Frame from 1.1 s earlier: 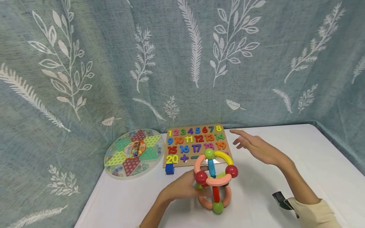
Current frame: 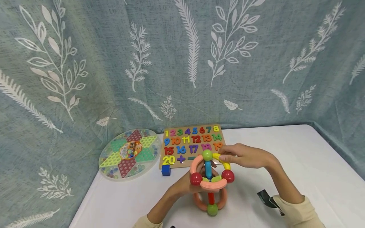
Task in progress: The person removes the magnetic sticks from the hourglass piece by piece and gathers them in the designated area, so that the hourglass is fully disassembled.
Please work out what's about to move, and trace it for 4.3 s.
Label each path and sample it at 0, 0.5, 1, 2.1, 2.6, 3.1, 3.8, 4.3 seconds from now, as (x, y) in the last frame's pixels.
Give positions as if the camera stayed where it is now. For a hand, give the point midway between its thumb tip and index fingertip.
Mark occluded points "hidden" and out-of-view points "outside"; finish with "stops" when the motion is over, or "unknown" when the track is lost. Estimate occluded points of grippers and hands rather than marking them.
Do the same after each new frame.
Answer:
yellow curved magnetic stick: (222, 159) (222, 160) (220, 158) (231, 153) (232, 168) stops
left hand: (208, 171) (209, 169) (207, 177) stops
right hand: (212, 158) (210, 159) (206, 158) (220, 156) (226, 167) stops

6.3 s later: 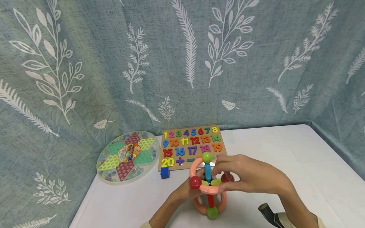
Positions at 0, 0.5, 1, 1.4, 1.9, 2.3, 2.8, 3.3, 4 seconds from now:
pink curved magnetic stick: (211, 189) (211, 189) (212, 188) (212, 188) (210, 192) (221, 173) (245, 163) (248, 171) (247, 170)
right hand: (206, 183) (208, 194) (210, 192) (208, 190) (203, 194) (215, 175) (237, 165) (239, 171) (241, 170)

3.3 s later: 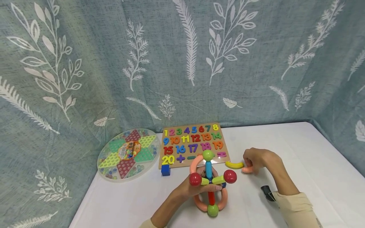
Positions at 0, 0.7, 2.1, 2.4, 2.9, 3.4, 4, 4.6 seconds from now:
red magnetic ball: (230, 177) (230, 177) (230, 177) (228, 176) (225, 176) (225, 171) (234, 146) (235, 152)
right hand: (239, 169) (242, 169) (221, 173) (218, 178) (212, 182) (214, 177) (220, 148) (222, 152)

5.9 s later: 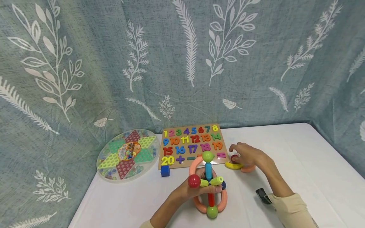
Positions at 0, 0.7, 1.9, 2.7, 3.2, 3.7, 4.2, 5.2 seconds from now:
green magnetic ball: (208, 156) (207, 156) (212, 157) (213, 156) (215, 154) (228, 146) (245, 154) (245, 159)
right hand: (222, 156) (196, 154) (199, 160) (199, 161) (201, 160) (215, 148) (234, 155) (234, 160)

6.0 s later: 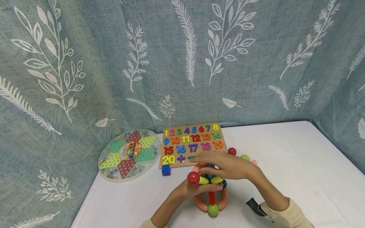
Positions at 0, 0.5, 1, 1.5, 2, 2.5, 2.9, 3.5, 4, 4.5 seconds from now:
pink curved magnetic stick: (198, 167) (197, 168) (198, 169) (199, 169) (202, 166) (206, 156) (226, 138) (247, 146) (261, 164) (262, 164)
right hand: (189, 165) (190, 170) (191, 169) (192, 169) (192, 168) (198, 156) (213, 141) (237, 149) (252, 163) (250, 163)

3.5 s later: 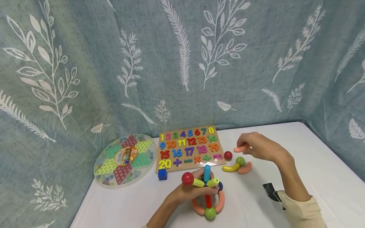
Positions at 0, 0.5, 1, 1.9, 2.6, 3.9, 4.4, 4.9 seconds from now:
pink curved magnetic stick: (241, 148) (256, 165) stops
right hand: (232, 152) (247, 165) (246, 166) (244, 164) (213, 152) (177, 184) (177, 184) (175, 180)

